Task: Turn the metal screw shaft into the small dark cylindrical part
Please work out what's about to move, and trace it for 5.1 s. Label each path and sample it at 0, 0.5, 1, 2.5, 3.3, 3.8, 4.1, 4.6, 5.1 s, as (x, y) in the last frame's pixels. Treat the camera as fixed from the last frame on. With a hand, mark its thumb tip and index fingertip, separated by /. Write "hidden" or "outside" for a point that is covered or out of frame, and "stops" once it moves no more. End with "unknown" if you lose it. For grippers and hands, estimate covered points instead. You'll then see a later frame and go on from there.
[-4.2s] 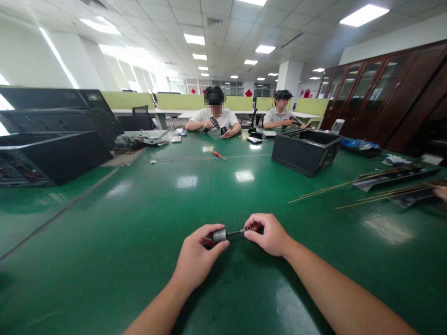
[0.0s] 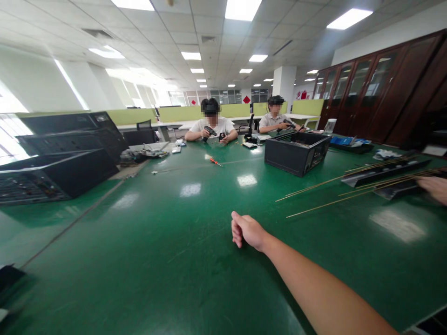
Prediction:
small dark cylindrical part: hidden hidden (168, 256) (215, 239) stops
right hand: (232, 211)/(237, 233) (231, 211)/(237, 234) (230, 225)/(233, 228) (225, 240)/(223, 238) stops

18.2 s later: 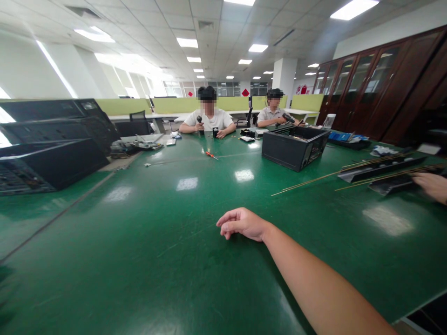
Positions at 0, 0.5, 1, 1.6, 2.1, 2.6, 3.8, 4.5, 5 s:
small dark cylindrical part: hidden hidden (156, 244) (202, 231) stops

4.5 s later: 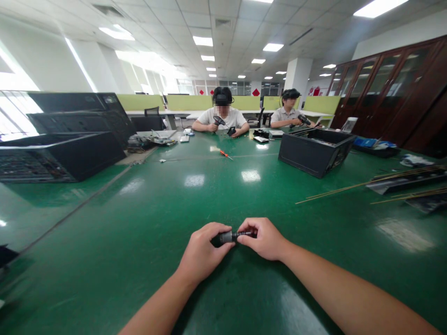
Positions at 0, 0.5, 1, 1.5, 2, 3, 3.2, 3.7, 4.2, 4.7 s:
small dark cylindrical part: (225, 238) (225, 237) (224, 237) (223, 235) (222, 234) (221, 232) (221, 232) (219, 231) stops
left hand: (231, 242)/(232, 232) (231, 242)/(231, 232) (230, 241)/(230, 230) (229, 240)/(230, 229) (228, 239)/(229, 228) (226, 237)/(226, 226) (226, 236)/(226, 226) stops
right hand: (239, 240)/(239, 238) (240, 239)/(240, 237) (241, 238)/(241, 235) (241, 236)/(241, 234) (241, 235)/(241, 232) (241, 234)/(242, 231) stops

